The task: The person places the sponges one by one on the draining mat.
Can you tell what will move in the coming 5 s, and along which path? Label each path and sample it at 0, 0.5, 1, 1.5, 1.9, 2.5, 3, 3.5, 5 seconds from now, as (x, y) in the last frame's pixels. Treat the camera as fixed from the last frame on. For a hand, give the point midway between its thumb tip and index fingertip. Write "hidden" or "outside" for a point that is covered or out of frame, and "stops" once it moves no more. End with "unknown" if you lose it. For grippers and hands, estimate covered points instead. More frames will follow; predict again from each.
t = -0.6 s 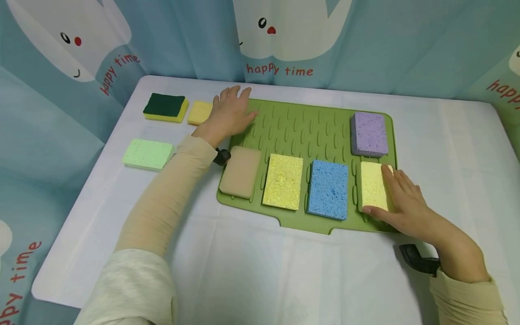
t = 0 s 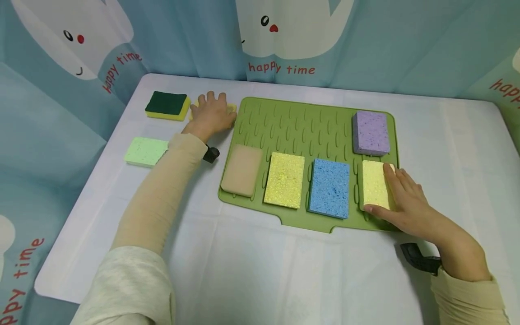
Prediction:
yellow sponge with gray spot: (213, 112) (214, 112) (213, 112) (212, 111) (218, 106) (241, 98) (252, 99) (270, 102) (316, 120)
left hand: (238, 104) (237, 107) (238, 109) (232, 105) (241, 102) (262, 95) (274, 98) (291, 103) (341, 126)

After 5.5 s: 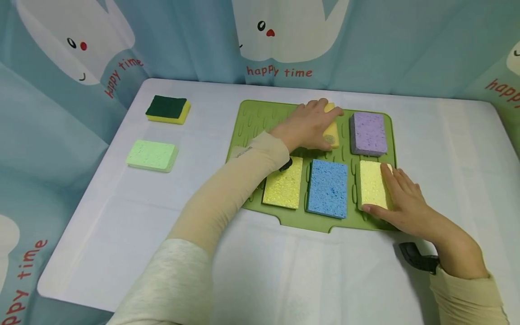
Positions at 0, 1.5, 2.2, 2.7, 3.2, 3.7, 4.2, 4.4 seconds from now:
yellow sponge with gray spot: (324, 125) (333, 133) stops
left hand: (350, 130) (356, 136) (346, 135) (332, 119) (309, 107) (291, 105) (257, 100) (243, 101)

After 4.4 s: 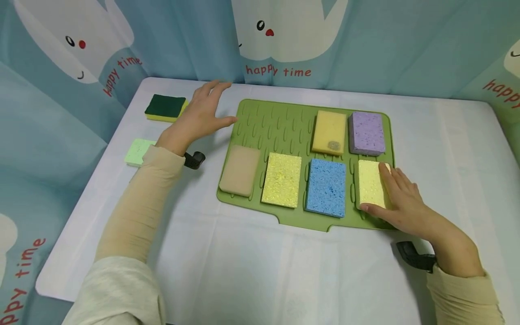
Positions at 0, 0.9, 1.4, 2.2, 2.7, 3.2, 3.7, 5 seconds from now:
dark green and yellow scouring sponge: (167, 107) (167, 107) (167, 107) (169, 108) (171, 106) (179, 103) (195, 96) (248, 100)
left hand: (243, 100) (198, 98) (183, 95) (188, 100) (188, 99) (196, 96) (214, 90) (270, 99)

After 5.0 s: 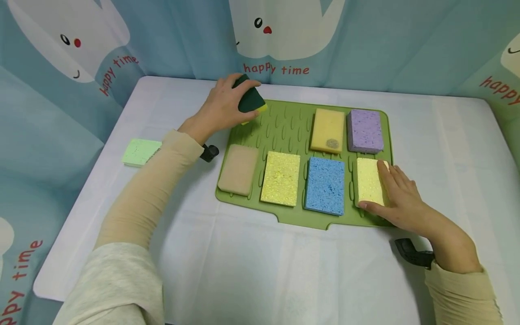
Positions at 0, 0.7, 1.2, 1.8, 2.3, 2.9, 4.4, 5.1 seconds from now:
dark green and yellow scouring sponge: (246, 98) (268, 108) (282, 120) (287, 129) stops
left hand: (268, 98) (287, 110) (301, 120) (307, 130) (306, 129) (280, 112) (220, 110) (195, 109)

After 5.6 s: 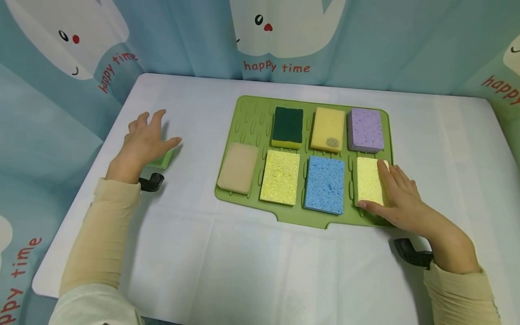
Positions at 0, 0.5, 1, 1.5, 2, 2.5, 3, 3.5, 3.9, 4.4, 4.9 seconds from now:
light green sponge: (149, 153) (149, 152) (150, 152) (153, 149) (161, 142) (172, 137) (186, 134) (196, 129) (206, 123) (227, 118) (241, 119)
left hand: (181, 123) (172, 140) (168, 143) (170, 139) (180, 132) (192, 128) (203, 124) (217, 120) (227, 117) (248, 115) (264, 119)

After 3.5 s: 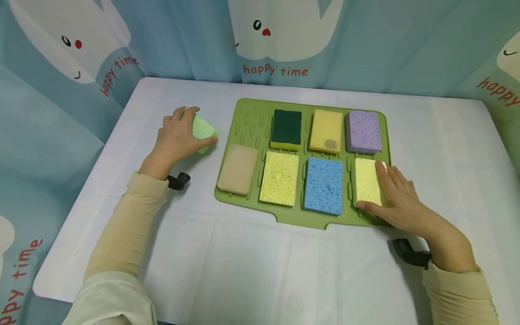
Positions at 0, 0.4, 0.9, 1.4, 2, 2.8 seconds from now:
light green sponge: (196, 131) (206, 124) (227, 120) (241, 120) (245, 122) (251, 124)
left hand: (216, 122) (226, 120) (248, 117) (264, 121) unknown

